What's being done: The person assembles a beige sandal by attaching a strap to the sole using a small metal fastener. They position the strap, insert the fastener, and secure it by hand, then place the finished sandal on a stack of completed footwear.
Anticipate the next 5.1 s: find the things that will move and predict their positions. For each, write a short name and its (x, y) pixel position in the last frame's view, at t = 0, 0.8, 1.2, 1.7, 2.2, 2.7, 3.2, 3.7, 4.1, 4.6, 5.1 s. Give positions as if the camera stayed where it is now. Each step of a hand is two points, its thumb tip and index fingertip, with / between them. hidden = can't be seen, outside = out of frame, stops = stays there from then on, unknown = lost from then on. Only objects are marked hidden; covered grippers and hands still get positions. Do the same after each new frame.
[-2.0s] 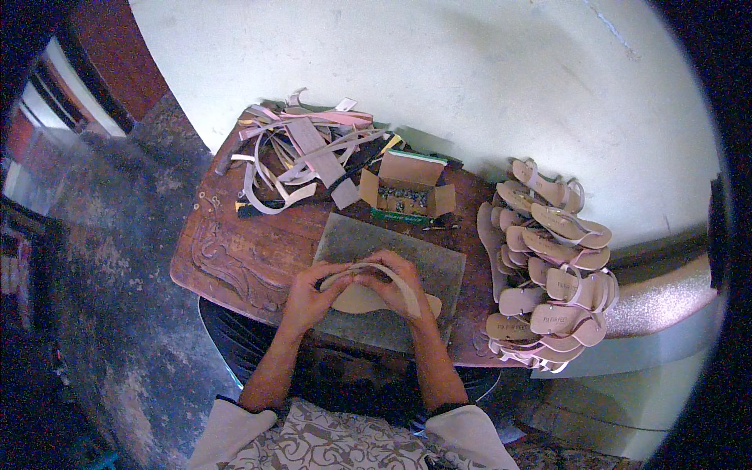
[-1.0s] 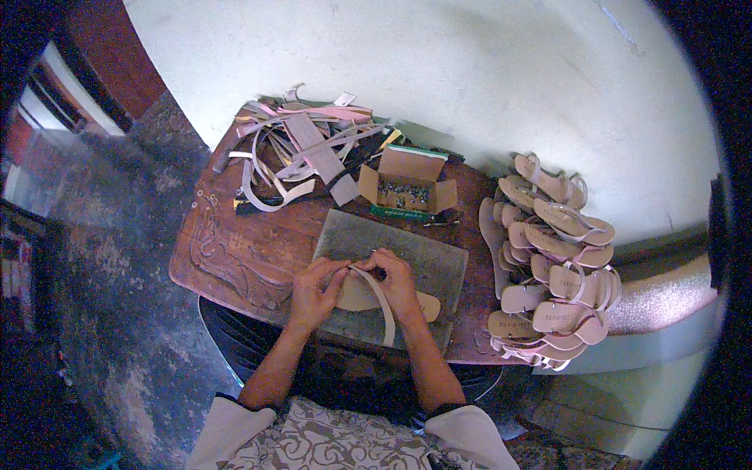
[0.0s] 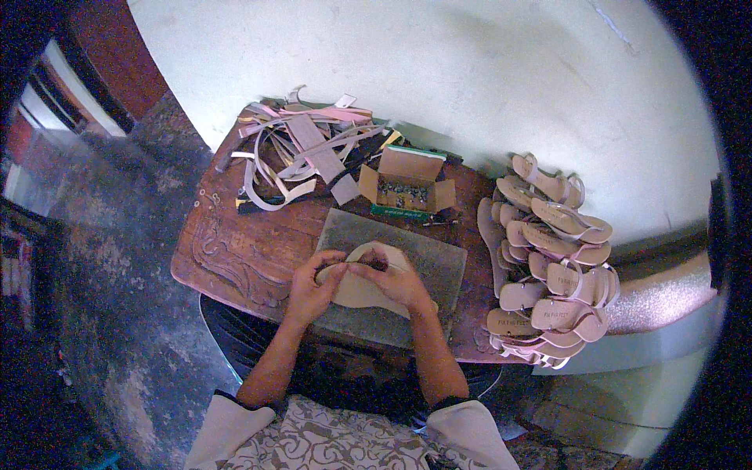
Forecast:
beige sandal sole: (374, 294) (374, 292) (384, 274) (396, 225) (408, 274) (401, 279) (402, 271) (397, 219) (412, 236) (343, 230) (310, 242)
short beige strap: (376, 246) (382, 233) (367, 286) (291, 209) (388, 295) (367, 287) (363, 291) (350, 282) (374, 284) (361, 322) (369, 325)
small metal fastener: (347, 262) (349, 259) (342, 251) (332, 239) hidden hidden hidden hidden hidden hidden hidden
left hand: (343, 267)/(341, 257) (345, 264)/(345, 255) (335, 255)/(337, 247) (331, 252)/(331, 237) (350, 274)/(351, 258) (354, 276)/(348, 263) (339, 268)/(338, 264) (330, 264)/(323, 254) (319, 292)/(327, 273) (345, 275)/(349, 266) (334, 278)/(333, 264)
right hand: (352, 268)/(358, 262) (362, 260)/(369, 245) (370, 316)/(367, 276) (385, 304)/(377, 291) (421, 306)/(399, 281) (371, 324)/(372, 301) (373, 327)/(378, 306) (381, 309)/(384, 296) (398, 312)/(402, 301) (407, 318)/(407, 304) (399, 317)/(401, 287)

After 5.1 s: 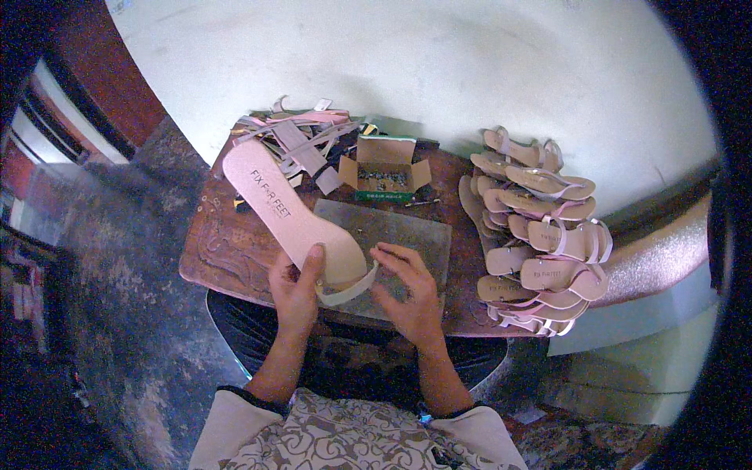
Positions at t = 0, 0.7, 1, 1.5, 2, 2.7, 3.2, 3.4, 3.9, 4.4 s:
beige sandal sole: (294, 221) (303, 255) (311, 256) (306, 262) (286, 235) (297, 231) (293, 232) (293, 231) (290, 232) (287, 239)
short beige strap: (353, 291) (382, 289) (381, 291) (368, 288) (351, 256) (359, 242) (358, 243) (357, 242) (357, 242) (359, 248)
small metal fastener: hidden hidden hidden hidden hidden hidden hidden hidden (384, 185) (392, 219)
left hand: (317, 250)/(316, 240) (339, 273)/(334, 256) (344, 276)/(341, 258) (343, 277)/(345, 266) (326, 243)/(325, 233) (333, 237)/(331, 227) (332, 237)/(329, 228) (331, 236)/(329, 229) (330, 237)/(327, 227) (331, 243)/(332, 232)
right hand: (381, 283)/(377, 252) (388, 271)/(386, 253) (385, 272)/(384, 258) (371, 275)/(369, 263) (365, 239)/(365, 229) (397, 186)/(398, 180) (384, 194)/(385, 190) (386, 194)/(387, 190) (392, 181)/(394, 180) (395, 222)/(393, 219)

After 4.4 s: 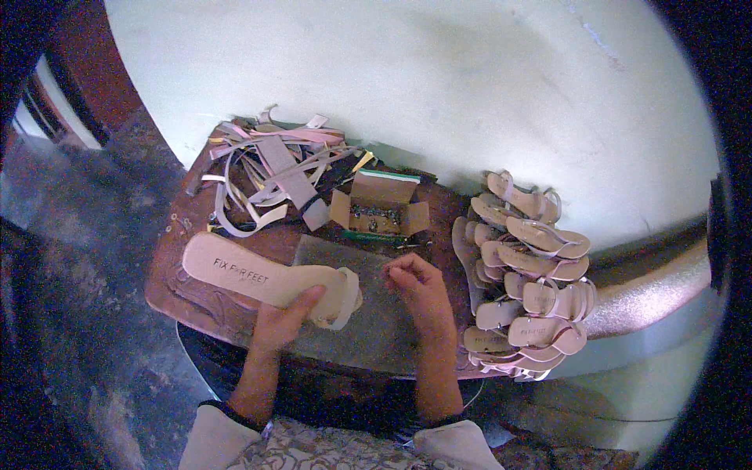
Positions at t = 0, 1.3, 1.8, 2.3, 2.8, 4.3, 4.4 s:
beige sandal sole: (269, 282) hidden (315, 315) (314, 316) (316, 322) stops
short beige strap: (349, 298) hidden (400, 335) stops
small metal fastener: (387, 269) (403, 323) hidden hidden hidden hidden hidden
right hand: (390, 273)/(388, 268) (400, 331)/(407, 324) (389, 322)/(393, 317) (387, 321)/(392, 318) (380, 324)/(398, 296) (387, 319)/(394, 316) (388, 319)/(395, 315)

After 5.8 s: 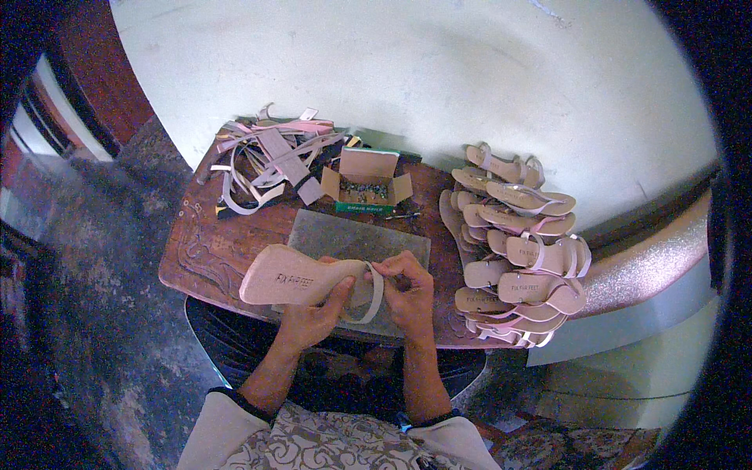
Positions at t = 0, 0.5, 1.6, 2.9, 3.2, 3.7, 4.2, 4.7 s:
beige sandal sole: (310, 281) (312, 282) (305, 277) (286, 245) (283, 240) (277, 246) (248, 242) (241, 250)
short beige strap: (377, 296) (376, 297) (378, 303) (342, 266) (337, 258) (334, 259) (300, 248) (290, 253)
small metal fastener: (370, 266) (369, 266) (372, 270) (337, 246) (333, 239) (326, 241) (294, 231) (282, 237)
left hand: (349, 283)/(350, 272) (348, 283)/(350, 271) (349, 289)/(349, 275) (313, 248)/(317, 241) (312, 243)/(317, 235) (304, 248)/(308, 244) (274, 242)/(276, 237) (265, 248)/(268, 243)
right hand: (373, 276)/(378, 271) (369, 278)/(376, 273) (368, 283)/(373, 276) (377, 242)/(375, 235) (376, 202)/(377, 195) (359, 190)/(364, 186) (307, 158)/(306, 152) (293, 141)/(291, 134)

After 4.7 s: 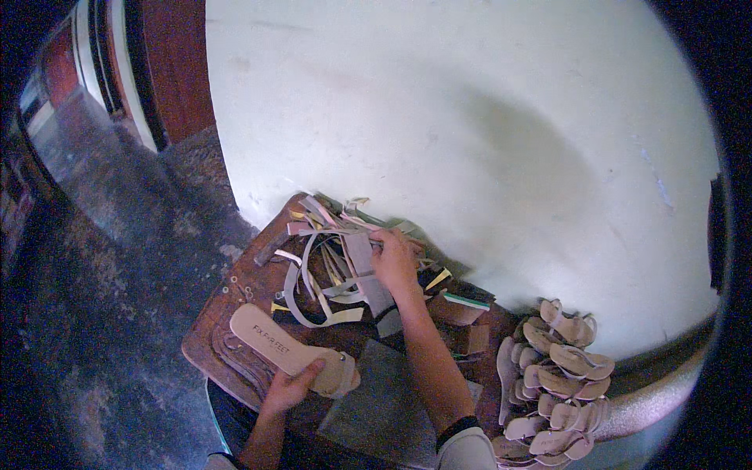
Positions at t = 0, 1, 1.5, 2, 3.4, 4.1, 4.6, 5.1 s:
beige sandal sole: (291, 355) (283, 358) (297, 373) (345, 410) (367, 410) (350, 391) (329, 368) (332, 365)
short beige strap: (347, 375) (341, 377) (362, 402) (400, 449) (403, 452) (395, 431) (379, 396) (382, 395)
long beige strap: hidden (332, 281) (427, 334) (443, 393) (454, 415) (434, 385) (403, 335) (405, 336)
small metal fastener: (342, 356) (336, 358) (360, 382) (405, 430) hidden (400, 412) (382, 377) (383, 375)
left hand: (321, 363)/(323, 356) (315, 366)/(315, 354) (332, 384)/(336, 375) (377, 431)/(380, 409) (390, 429)/(392, 415) (372, 407)/(371, 397) (350, 372)/(346, 364) (353, 373)/(353, 365)
right hand: (378, 248)/(377, 239) (334, 265)/(328, 257) (432, 331)/(434, 323) (468, 392)/(468, 378) (410, 427)/(416, 415) (430, 397)/(434, 382) (441, 331)/(446, 324) (434, 332)/(438, 322)

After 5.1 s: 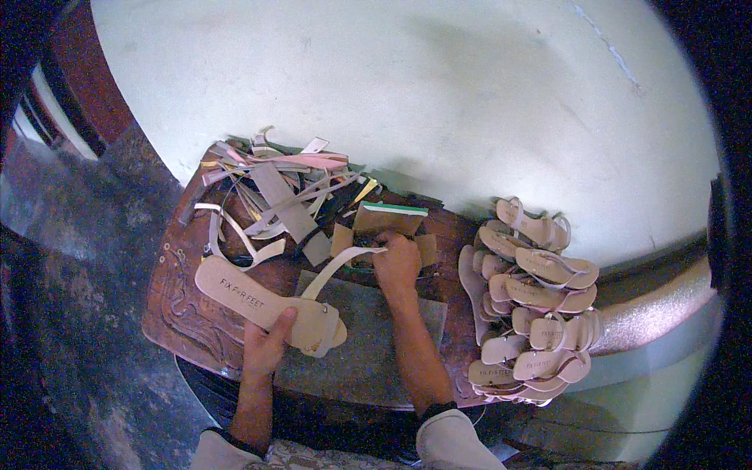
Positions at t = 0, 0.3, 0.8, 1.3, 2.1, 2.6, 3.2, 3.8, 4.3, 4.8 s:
beige sandal sole: (268, 308) (268, 309) (275, 315) (296, 340) (327, 367) (327, 372) (328, 378) (326, 384) (323, 393) (321, 377)
short beige strap: (328, 331) (330, 331) (339, 341) (369, 372) (393, 407) (395, 411) (398, 415) (393, 419) (388, 421) (383, 416)
long beige strap: (337, 261) (339, 261) (351, 266) (395, 295) (454, 327) (455, 333) (457, 337) (420, 408) (410, 415) (403, 408)
small metal fastener: (324, 309) (326, 310) (335, 318) (367, 348) hidden hidden hidden hidden hidden hidden
small metal fastener: hidden hidden hidden (416, 328) (390, 363) (387, 366) (381, 371) (378, 362) (375, 364) (376, 358)
left hand: (290, 312)/(291, 304) (291, 312)/(293, 304) (299, 322)/(299, 312) (328, 350)/(330, 336) (363, 375)/(367, 357) (367, 379)/(368, 359) (378, 388)/(371, 367) (373, 387)/(371, 375) (368, 387)/(370, 376) (363, 380)/(364, 365)
right hand: (378, 252)/(381, 240) (381, 251)/(382, 242) (395, 247)/(399, 244) (417, 332)/(421, 325) (391, 374)/(398, 362) (390, 377)/(396, 365) (388, 376)/(398, 352) (380, 377)/(396, 364) (377, 377)/(391, 371) (379, 372)/(389, 362)

